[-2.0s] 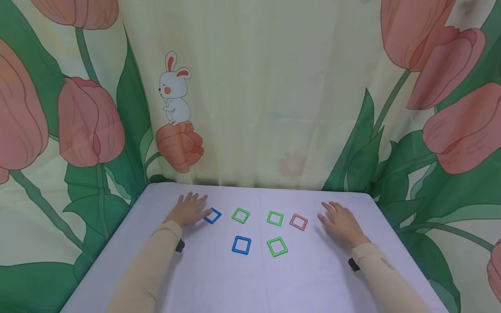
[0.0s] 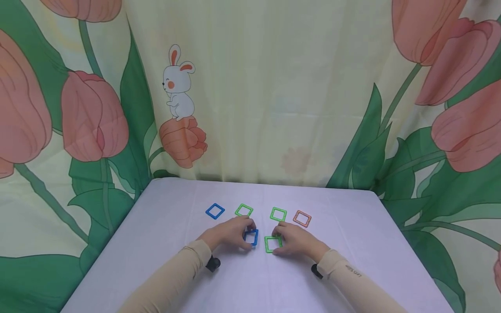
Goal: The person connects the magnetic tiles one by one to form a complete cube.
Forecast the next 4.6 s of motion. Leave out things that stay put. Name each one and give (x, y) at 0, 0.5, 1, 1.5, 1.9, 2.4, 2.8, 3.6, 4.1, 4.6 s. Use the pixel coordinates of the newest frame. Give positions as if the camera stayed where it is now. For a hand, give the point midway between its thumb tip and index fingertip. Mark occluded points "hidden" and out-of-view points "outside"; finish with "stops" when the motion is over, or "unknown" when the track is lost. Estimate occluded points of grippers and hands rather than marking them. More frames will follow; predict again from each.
pink square magnetic tile: (302, 219) (302, 219) (302, 219) (302, 219) (302, 219) (301, 219) (300, 219) (299, 220) (284, 224) (272, 227)
right hand: (276, 247) (273, 246) (269, 246) (269, 246) (269, 244) (291, 221) (300, 224) (299, 226) (283, 229) (271, 227)

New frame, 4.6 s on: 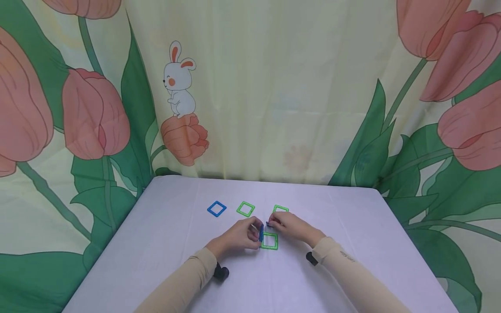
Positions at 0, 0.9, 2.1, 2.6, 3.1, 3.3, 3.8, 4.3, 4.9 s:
blue square magnetic tile: (261, 236) (261, 236) (260, 236) (260, 238) (260, 243) (262, 246) stops
pink square magnetic tile: (273, 225) (269, 228) (269, 228) (265, 228) (261, 231) (259, 232) stops
green square magnetic tile: (280, 211) (280, 211) (280, 212) (285, 216) (281, 217) (279, 220) (271, 224) (269, 228) (267, 230)
right hand: (273, 225) (270, 225) (284, 219) (289, 224) (284, 221) (281, 223) (276, 224) (274, 227) (273, 229)

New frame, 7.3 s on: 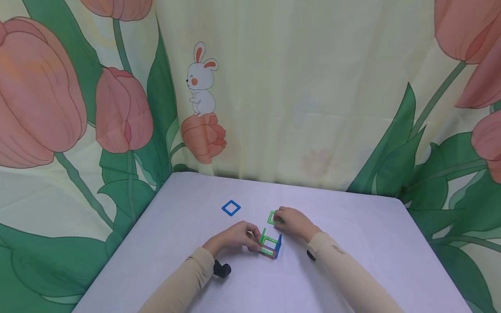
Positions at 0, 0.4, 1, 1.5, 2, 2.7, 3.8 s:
pink square magnetic tile: (267, 251) (274, 251) stops
green square magnetic tile: (276, 218) (283, 220) (279, 226) (278, 231) stops
blue square magnetic tile: (231, 208) (231, 208) (231, 208) (231, 208) (231, 208) (233, 208) (253, 213)
left hand: (263, 247) (269, 249) (273, 248) (273, 248) (273, 247) (249, 211) (260, 214)

